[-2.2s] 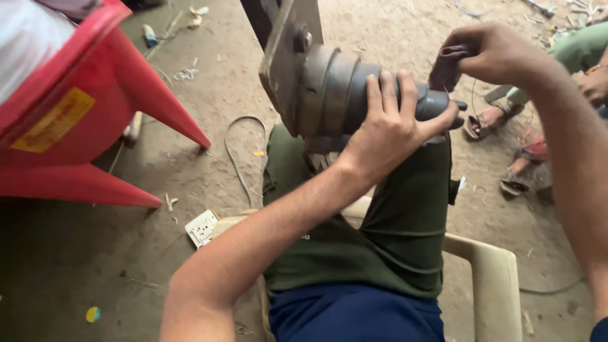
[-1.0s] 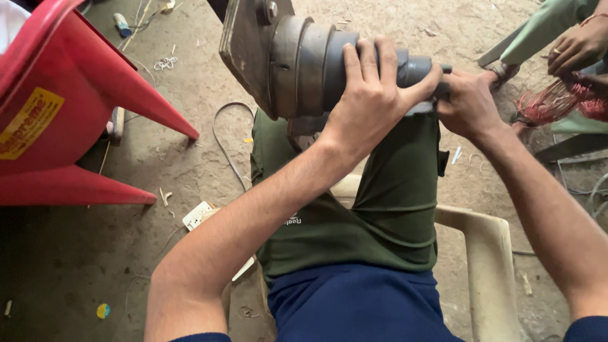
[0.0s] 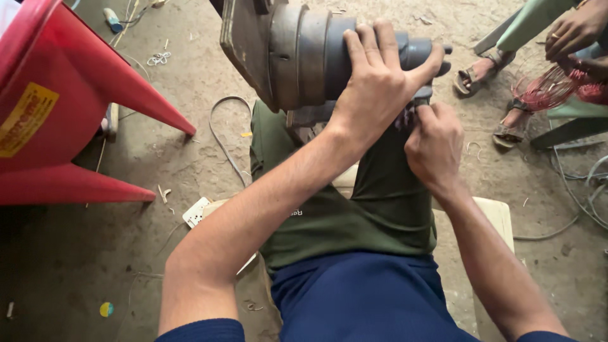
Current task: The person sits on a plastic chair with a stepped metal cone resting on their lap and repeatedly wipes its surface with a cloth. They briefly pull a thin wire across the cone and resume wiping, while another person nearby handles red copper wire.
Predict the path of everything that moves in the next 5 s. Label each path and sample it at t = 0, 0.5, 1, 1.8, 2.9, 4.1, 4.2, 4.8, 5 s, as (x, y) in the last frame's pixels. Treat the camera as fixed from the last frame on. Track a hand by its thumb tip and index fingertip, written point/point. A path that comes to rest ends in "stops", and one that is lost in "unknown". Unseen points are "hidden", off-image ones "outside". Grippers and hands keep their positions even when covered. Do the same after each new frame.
purple cloth rag: (406, 119) (415, 125) (457, 48) (424, 117) hidden (397, 117) (420, 138) (410, 138) (456, 12)
red copper wire coil: hidden hidden (437, 69) (444, 57) (450, 65) (416, 44) (415, 42) (423, 38) (436, 58)
left hand: (401, 70)/(437, 38) (403, 70)/(438, 38) (398, 65)/(409, 30) (404, 56)/(406, 23) (404, 61)/(421, 27) (373, 37)/outside (372, 36)/outside (375, 28)/outside (375, 35)/(379, 2)
right hand: (419, 119)/(416, 116) (431, 128)/(419, 120) (476, 30)/(467, 40) (433, 113)/(430, 110) (412, 96)/(411, 86) (405, 103)/(399, 98) (443, 131)/(428, 120) (423, 131)/(414, 119) (448, 52)/(447, 38)

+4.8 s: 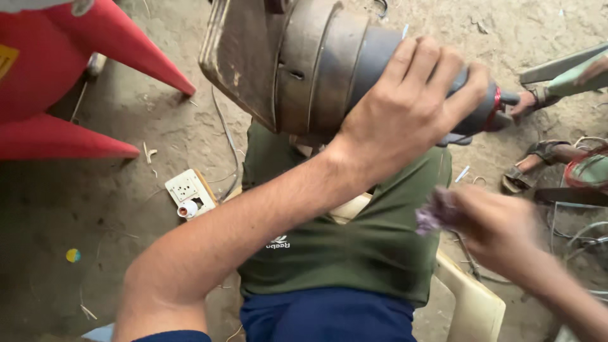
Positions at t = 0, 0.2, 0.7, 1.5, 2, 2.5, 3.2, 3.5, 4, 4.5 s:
purple cloth rag: (437, 213) (546, 86) (545, 130) (423, 175) (480, 143) (564, 97) (543, 81) (428, 159) (521, 82) (492, 182)
red copper wire coil: (495, 106) (498, 129) (491, 121) (475, 114) (478, 126) (488, 128) (490, 127) (473, 109) (479, 132) (487, 115)
left hand: (451, 99)/(474, 64) (447, 107)/(471, 75) (440, 104)/(464, 74) (442, 96)/(463, 64) (442, 97)/(462, 71) (438, 102)/(457, 75) (441, 98)/(460, 69) (439, 93)/(458, 61) (441, 104)/(462, 73) (435, 94)/(453, 64)
right hand: (454, 209)/(450, 195) (515, 127)/(522, 113) (512, 156)/(520, 152) (442, 163)/(430, 154) (464, 110)/(461, 103) (521, 121)/(518, 111) (545, 99)/(522, 89) (445, 156)/(434, 145) (535, 91)/(517, 88) (496, 178)/(486, 163)

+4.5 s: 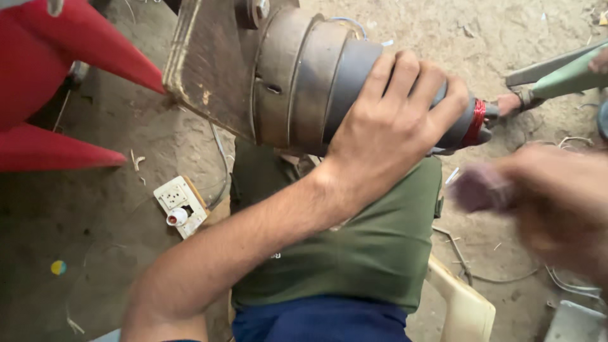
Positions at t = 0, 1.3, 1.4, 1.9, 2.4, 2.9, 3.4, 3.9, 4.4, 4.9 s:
purple cloth rag: (482, 188) (510, 85) (469, 85) (469, 86) (461, 242) (404, 184) (439, 141) (485, 86) (493, 105) (508, 199)
red copper wire coil: (475, 122) (475, 141) (471, 128) (467, 130) (462, 119) (445, 115) (451, 137) (463, 143) (461, 150) (472, 127)
left hand: (422, 102)/(439, 72) (429, 107)/(449, 78) (429, 104)/(448, 74) (423, 104)/(437, 78) (419, 102)/(446, 69) (414, 106)/(437, 73) (423, 117)/(448, 86) (425, 115)/(444, 87) (426, 114)/(441, 84) (424, 109)/(443, 78)
right hand: (485, 184)/(474, 170) (514, 122)/(509, 107) (468, 117)/(470, 102) (472, 119)/(476, 98) (485, 229)/(455, 205) (426, 183)/(421, 175) (445, 126)/(438, 116) (488, 102)/(492, 100) (505, 127)/(501, 122) (472, 192)/(474, 182)

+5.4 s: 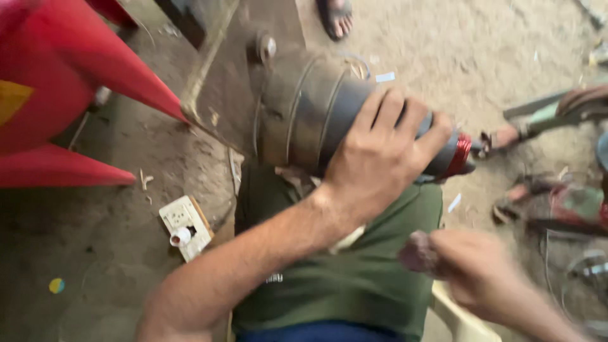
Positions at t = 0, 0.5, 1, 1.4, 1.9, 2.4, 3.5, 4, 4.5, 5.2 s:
purple cloth rag: (420, 254) (396, 224) (440, 183) (488, 138) (540, 137) (506, 191) (477, 100) (545, 160) (466, 244) (476, 225)
red copper wire coil: (460, 155) (452, 157) (448, 170) (459, 183) (487, 146) (482, 147) (473, 157) (479, 153) (481, 145) (481, 160)
left hand: (419, 142)/(433, 117) (418, 147)/(431, 124) (422, 151)/(436, 127) (423, 143)/(435, 123) (431, 128)/(443, 107) (437, 132)/(441, 109) (436, 138)/(450, 113) (433, 133)/(448, 110) (434, 135)/(444, 112) (437, 146)/(449, 123)
right hand: (433, 253)/(431, 246) (423, 221)/(410, 210) (427, 180)/(413, 163) (487, 158)/(482, 148) (493, 185)/(490, 179) (511, 198)/(500, 180) (468, 130)/(472, 118) (523, 173)/(509, 165) (479, 235)/(464, 231) (503, 225)/(487, 218)

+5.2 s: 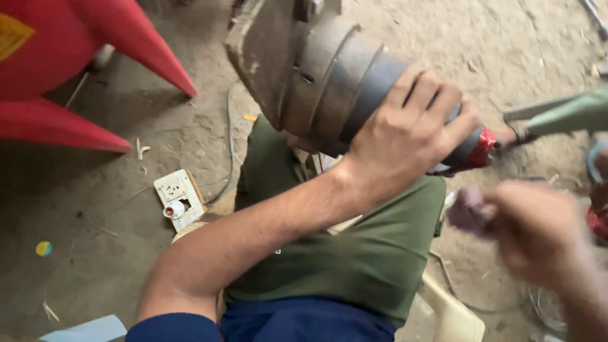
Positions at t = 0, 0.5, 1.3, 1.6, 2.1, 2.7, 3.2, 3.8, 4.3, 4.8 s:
purple cloth rag: (470, 211) (401, 191) (446, 252) (469, 104) (537, 108) (565, 128) (470, 229) (444, 226) (464, 224) (493, 222)
red copper wire coil: (482, 148) (469, 138) (482, 138) (469, 150) (482, 153) (493, 148) (500, 152) (500, 150) (489, 149) (489, 149)
left hand: (444, 126)/(458, 103) (439, 116)/(457, 93) (442, 115)/(460, 93) (444, 115)/(464, 92) (446, 113)/(460, 92) (450, 112)/(462, 90) (456, 112)/(462, 92) (451, 109)/(458, 86) (448, 113)/(464, 91) (454, 121)/(473, 98)
right hand: (497, 212)/(482, 205) (420, 190)/(414, 179) (466, 248)/(463, 237) (466, 134)/(464, 118) (517, 150)/(514, 125) (526, 167)/(515, 157) (490, 230)/(479, 222) (462, 222)/(457, 221) (451, 142)/(454, 126) (504, 199)/(497, 207)

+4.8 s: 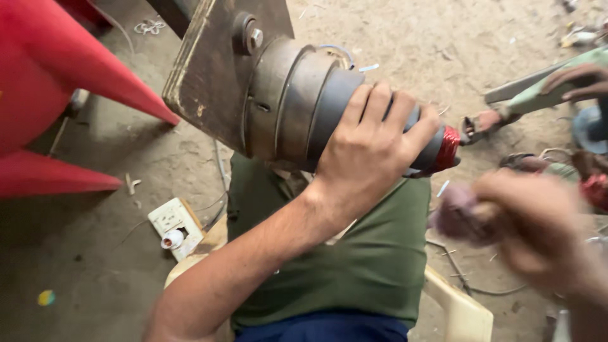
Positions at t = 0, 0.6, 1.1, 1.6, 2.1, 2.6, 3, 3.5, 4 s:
purple cloth rag: (461, 216) (438, 224) (394, 214) (407, 224) (427, 238) (398, 196) (423, 185) (427, 75) (380, 92)
red copper wire coil: (447, 148) (445, 148) (448, 139) (441, 149) (446, 155) (458, 130) (448, 133) (446, 132) (415, 143)
left hand: (409, 128)/(422, 106) (406, 130)/(416, 107) (403, 128)/(413, 108) (406, 133)/(419, 110) (406, 139)/(417, 117) (406, 121)/(414, 98) (406, 118)/(411, 82) (386, 116)/(412, 89) (378, 127)/(419, 102)
right hand: (467, 192)/(463, 202) (457, 214)/(444, 212) (409, 206)/(408, 207) (423, 152)/(413, 139) (450, 231)/(443, 231) (416, 187)/(405, 179) (456, 177)/(436, 175) (426, 77)/(412, 82) (387, 98)/(377, 89)

